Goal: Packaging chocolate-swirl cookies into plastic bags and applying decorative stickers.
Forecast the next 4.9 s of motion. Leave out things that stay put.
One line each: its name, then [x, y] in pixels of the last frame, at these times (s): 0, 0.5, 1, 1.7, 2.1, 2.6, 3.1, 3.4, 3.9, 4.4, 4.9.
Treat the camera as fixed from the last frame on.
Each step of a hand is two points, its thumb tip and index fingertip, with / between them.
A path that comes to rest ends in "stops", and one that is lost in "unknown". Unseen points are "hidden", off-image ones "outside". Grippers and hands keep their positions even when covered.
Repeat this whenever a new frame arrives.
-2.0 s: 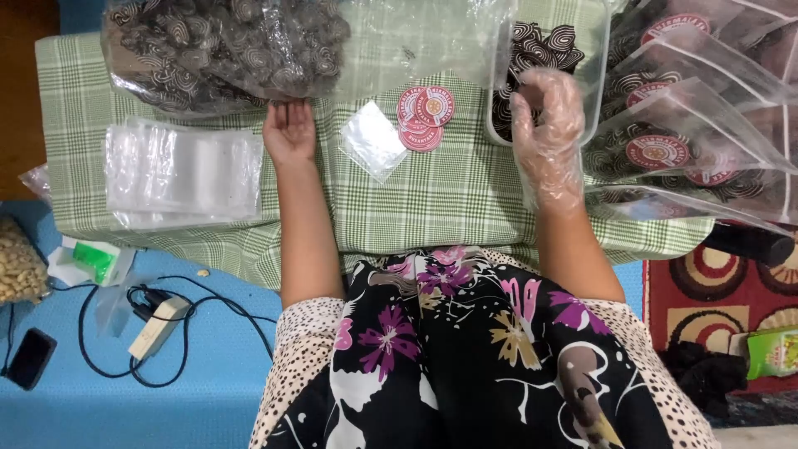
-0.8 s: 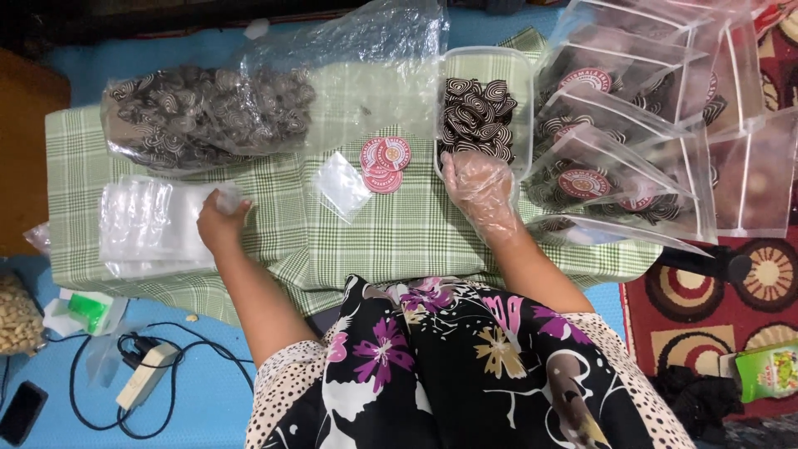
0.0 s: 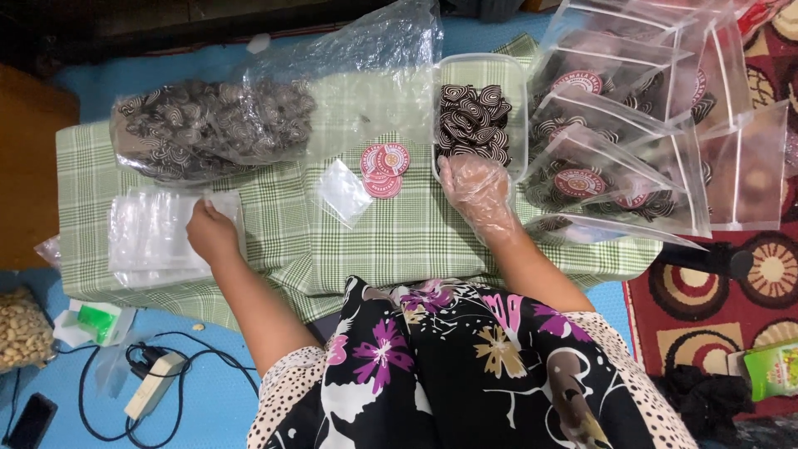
clear plastic zip bag: [177, 228] [219, 200] [369, 207] [366, 195] [360, 197] stops
left hand: [207, 203]/[204, 201] [185, 206]/[205, 191] [287, 190]/[312, 186] [417, 248]/[421, 164] [418, 240]/[416, 179] [408, 224]/[400, 173] [409, 230]/[393, 174] [409, 233]/[396, 176] [412, 231]/[401, 179] [417, 222]/[403, 189] [409, 221]/[412, 190]
right hand: [442, 160]/[461, 183] [443, 159]/[454, 167] [425, 205]/[425, 144] [411, 200]/[410, 182] [411, 212]/[407, 196] [411, 195]/[403, 188] [422, 200]/[416, 187] [420, 204]/[417, 187] [416, 209]/[425, 197] [419, 197]/[435, 191] [411, 214]/[406, 213]

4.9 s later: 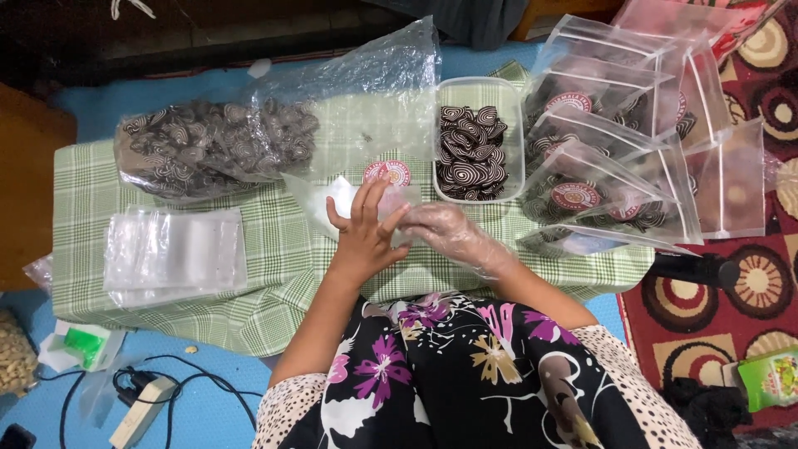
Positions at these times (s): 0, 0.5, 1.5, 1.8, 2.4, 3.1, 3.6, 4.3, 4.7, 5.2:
clear plastic zip bag: [355, 210] [370, 213] [378, 206] [386, 226] [400, 229] [403, 229] [405, 229] [398, 229] stops
left hand: [405, 235]/[407, 205] [413, 245]/[315, 188] [426, 238]/[413, 184] [373, 260]/[317, 173] [379, 225]/[336, 182] [334, 198]/[338, 204] [370, 226]/[351, 179] [361, 216]/[331, 156] [368, 221]/[351, 177] [354, 227]/[345, 185]
right hand: [406, 228]/[402, 227] [399, 229]/[371, 205] [412, 187]/[403, 157] [355, 236]/[341, 201] [367, 226]/[359, 202] [384, 240]/[368, 199] [383, 235]/[361, 191] [369, 234]/[348, 200] [370, 240]/[352, 203] [367, 238]/[361, 184]

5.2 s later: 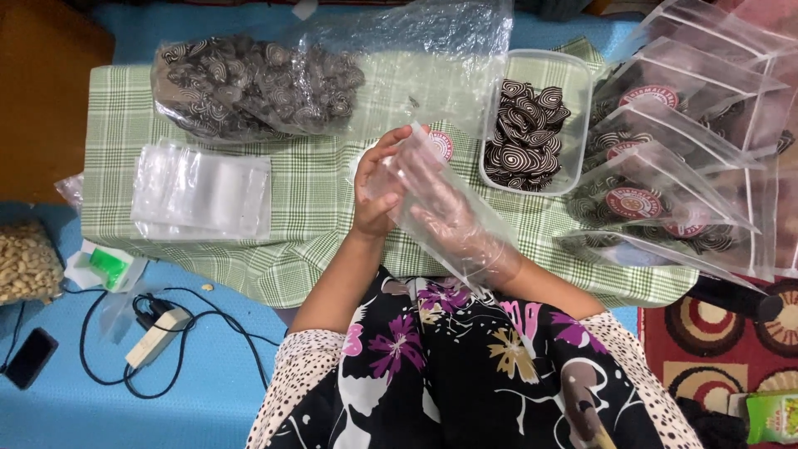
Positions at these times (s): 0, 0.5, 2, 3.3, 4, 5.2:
clear plastic zip bag: [443, 208] [439, 208] [416, 196] [402, 148] [384, 182] [395, 188]
left hand: [399, 194]/[396, 148] [393, 196]/[392, 152] [351, 183]/[334, 134] [388, 211]/[268, 172] [425, 226]/[453, 163] [440, 221]/[444, 163]
right hand: [411, 209]/[414, 150] [407, 210]/[408, 154] [417, 226]/[411, 172] [472, 178]/[448, 147] [436, 197]/[416, 192] [506, 175]/[518, 154]

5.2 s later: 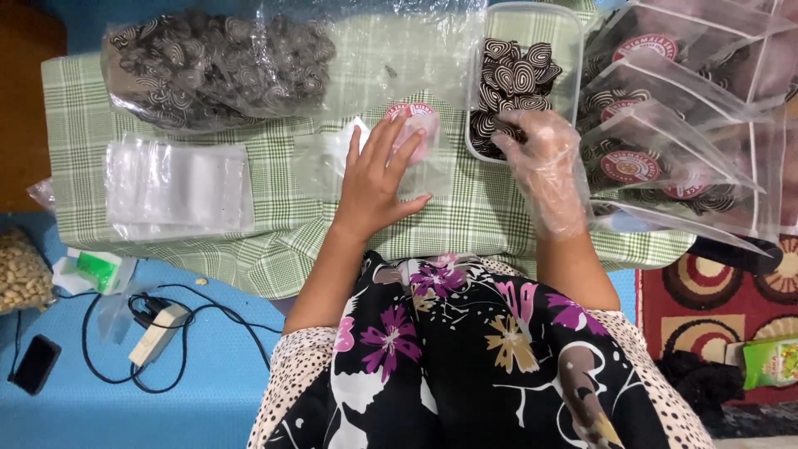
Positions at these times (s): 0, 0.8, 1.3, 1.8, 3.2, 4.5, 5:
chocolate-swirl cookie: [509, 128] [414, 163] [333, 175] [332, 174] [323, 172] hidden hidden
chocolate-swirl cookie: hidden hidden hidden [501, 115] [408, 153] [314, 179] [321, 177]
chocolate-swirl cookie: hidden hidden hidden hidden hidden [509, 111] [445, 152]
left hand: [426, 195]/[423, 134] [427, 196]/[424, 134] [430, 197]/[419, 135] [428, 193]/[422, 133] [418, 186]/[400, 125] [422, 192]/[409, 124] [428, 194]/[421, 127]
right hand: [491, 141]/[502, 117] [461, 146]/[466, 133] [484, 111]/[484, 70] [492, 118]/[493, 97] [466, 134]/[468, 123] [493, 112]/[498, 96] [442, 170]/[444, 144]

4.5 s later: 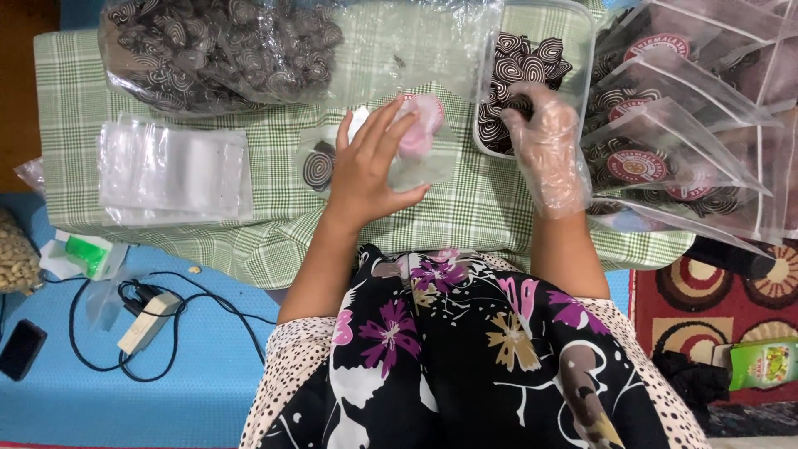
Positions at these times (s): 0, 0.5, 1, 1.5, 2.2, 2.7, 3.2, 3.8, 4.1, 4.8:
clear plastic zip bag: [374, 156] [378, 154] [364, 142] [355, 139] [373, 156] [379, 157] [372, 147] [325, 135] [304, 141] [372, 159]
chocolate-swirl cookie: [520, 106] [454, 146] hidden hidden [320, 163] [327, 164] hidden hidden hidden hidden
chocolate-swirl cookie: hidden hidden hidden hidden [522, 95] [459, 146] hidden hidden hidden hidden
chocolate-swirl cookie piece: hidden hidden hidden hidden hidden hidden [473, 158] [432, 163] [432, 174] hidden
left hand: [427, 185]/[418, 116] [433, 188]/[430, 119] [411, 172]/[382, 101] [381, 166]/[334, 96] [427, 186]/[416, 119] [434, 190]/[431, 126] [422, 186]/[398, 113] [357, 168]/[287, 92] [340, 188]/[276, 98] [417, 200]/[410, 125]
right hand: [504, 106]/[509, 90] [450, 164]/[453, 138] [495, 119]/[492, 94] [498, 142]/[488, 93] [503, 103]/[511, 84] [452, 160]/[445, 136] [502, 117]/[499, 102] [438, 179]/[422, 163] [438, 184]/[432, 175] [449, 149]/[448, 144]

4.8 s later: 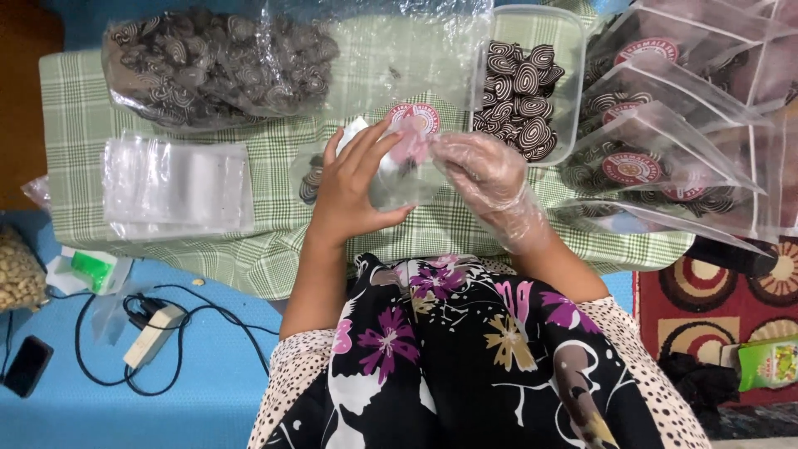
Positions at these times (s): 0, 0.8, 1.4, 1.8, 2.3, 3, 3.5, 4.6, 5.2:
chocolate-swirl cookie: hidden hidden hidden hidden hidden hidden hidden [505, 115] [482, 141]
left hand: [413, 207]/[404, 135] [409, 201]/[395, 129] [410, 200]/[397, 129] [411, 199]/[397, 130] [411, 198]/[397, 130] [409, 198]/[395, 129] [409, 198]/[397, 130] [420, 191]/[410, 128] [425, 192]/[420, 130]
right hand: [441, 156]/[440, 151] [483, 158]/[480, 116] [486, 149]/[494, 127] [483, 145]/[493, 126] [476, 148]/[494, 118] [486, 150]/[480, 115] [487, 148]/[480, 121] [494, 125]/[488, 108] [491, 166]/[462, 152]

